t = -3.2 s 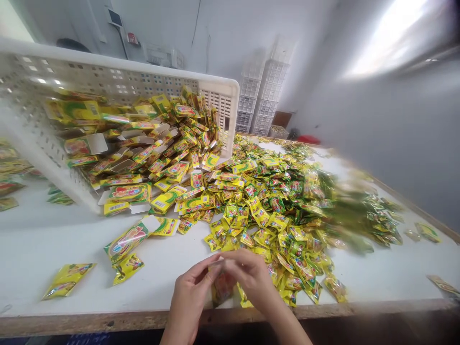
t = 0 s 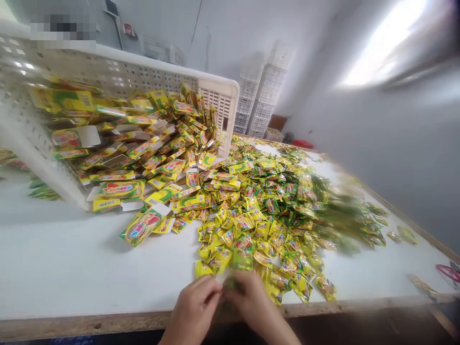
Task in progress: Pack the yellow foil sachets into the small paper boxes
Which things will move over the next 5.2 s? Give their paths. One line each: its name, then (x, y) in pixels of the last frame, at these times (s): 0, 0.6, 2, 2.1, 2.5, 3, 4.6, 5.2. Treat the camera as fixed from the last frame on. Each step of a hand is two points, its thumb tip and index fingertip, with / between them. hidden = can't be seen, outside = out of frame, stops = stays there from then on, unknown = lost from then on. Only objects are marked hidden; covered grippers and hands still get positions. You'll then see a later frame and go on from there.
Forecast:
small yellow paper box: (142, 226) (147, 222) (179, 288) (176, 286) (175, 296) (179, 285) hidden hidden
green and yellow foil sachets: (231, 287) (217, 256) (181, 278) hidden hidden hidden hidden hidden
green and yellow foil sachets: hidden hidden hidden hidden hidden hidden (202, 273) (196, 308)
left hand: (217, 283)/(220, 291) (149, 229)/(137, 217) (191, 286)/(192, 279) (188, 288)/(189, 279) (168, 283)/(184, 267) (172, 270)/(175, 257) unknown
right hand: (228, 283)/(227, 286) (223, 259)/(221, 256) (189, 272)/(188, 274) (177, 288)/(181, 289) (191, 282)/(189, 280) (183, 267)/(182, 259) (206, 273)/(205, 270) (210, 310)/(192, 299)

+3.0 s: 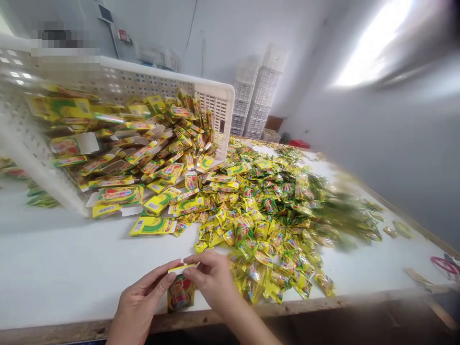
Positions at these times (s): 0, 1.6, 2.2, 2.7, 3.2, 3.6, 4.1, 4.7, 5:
small yellow paper box: (152, 226) (152, 226) (152, 226) (188, 275) (172, 305) (150, 327) (187, 297) (192, 284) (191, 288)
green and yellow foil sachets: hidden (204, 276) (198, 311) (205, 246) (201, 276) hidden hidden hidden hidden
right hand: (185, 270)/(184, 262) (207, 276)/(207, 273) (213, 312)/(195, 302) (211, 252)/(205, 246) (209, 277)/(203, 283) (192, 296)/(195, 301) (200, 285)/(199, 281) (193, 271)/(195, 269) (196, 297)/(192, 289)

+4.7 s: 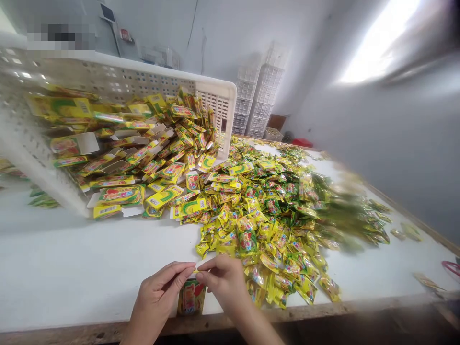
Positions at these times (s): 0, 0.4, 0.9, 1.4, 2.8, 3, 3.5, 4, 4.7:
small yellow paper box: hidden hidden hidden hidden (200, 274) (206, 281) (205, 290) (206, 296) (209, 290)
green and yellow foil sachets: (247, 242) (247, 242) (244, 242) (241, 248) (212, 259) (211, 257) hidden hidden hidden
left hand: (192, 273)/(196, 268) (185, 311)/(193, 290) unknown
right hand: (193, 276)/(196, 273) (197, 303)/(192, 295) (249, 243)/(246, 237) (236, 256)/(240, 250) (210, 267)/(210, 267) (216, 257)/(208, 249) (205, 282)/(202, 276) (213, 275)/(213, 278) (209, 268)/(212, 268)

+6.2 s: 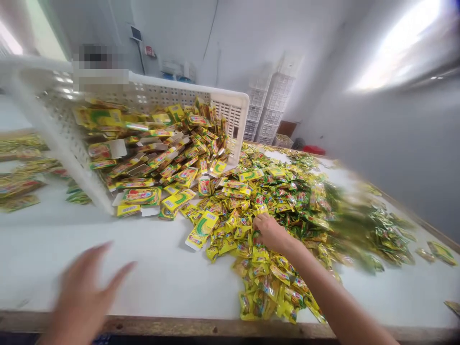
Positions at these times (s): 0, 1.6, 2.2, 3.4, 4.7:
small yellow paper box: (202, 230) (220, 277) (223, 280) (224, 279) (228, 287)
left hand: (192, 238)/(189, 229) (221, 280)/(227, 273) (221, 274)/(225, 267) (219, 282)/(223, 262) (228, 281)/(223, 254)

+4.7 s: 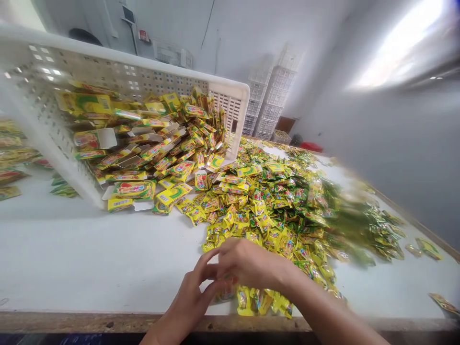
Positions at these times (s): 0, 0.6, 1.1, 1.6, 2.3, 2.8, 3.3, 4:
small yellow paper box: (225, 285) (234, 289) (236, 289) (233, 290) (235, 290) (233, 289) (232, 291) (221, 288)
left hand: (224, 279)/(220, 251) (229, 285)/(231, 269) (226, 279)/(229, 265) (228, 280)/(233, 272) (232, 282)/(236, 268) (226, 294)/(237, 265) (231, 295)/(236, 265) (219, 278)/(231, 263)
right hand: (224, 277)/(222, 285) (239, 274)/(235, 273) (243, 271)/(239, 277) (242, 278)/(239, 279) (242, 276)/(237, 279) (245, 277)/(235, 271) (239, 278)/(233, 274) (228, 280)/(219, 279)

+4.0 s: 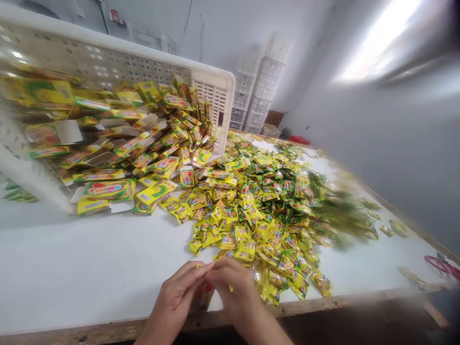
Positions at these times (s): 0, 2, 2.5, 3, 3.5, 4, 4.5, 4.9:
green and yellow foil sachets: hidden hidden hidden (236, 201) (232, 214) (236, 244) (211, 261) (210, 281)
right hand: (213, 278)/(203, 279) (206, 286)/(209, 268) (292, 198)/(302, 193) (235, 207)/(239, 194) (233, 219)/(233, 206) (242, 221)/(243, 223) (212, 265)/(215, 259) (218, 277)/(217, 272)

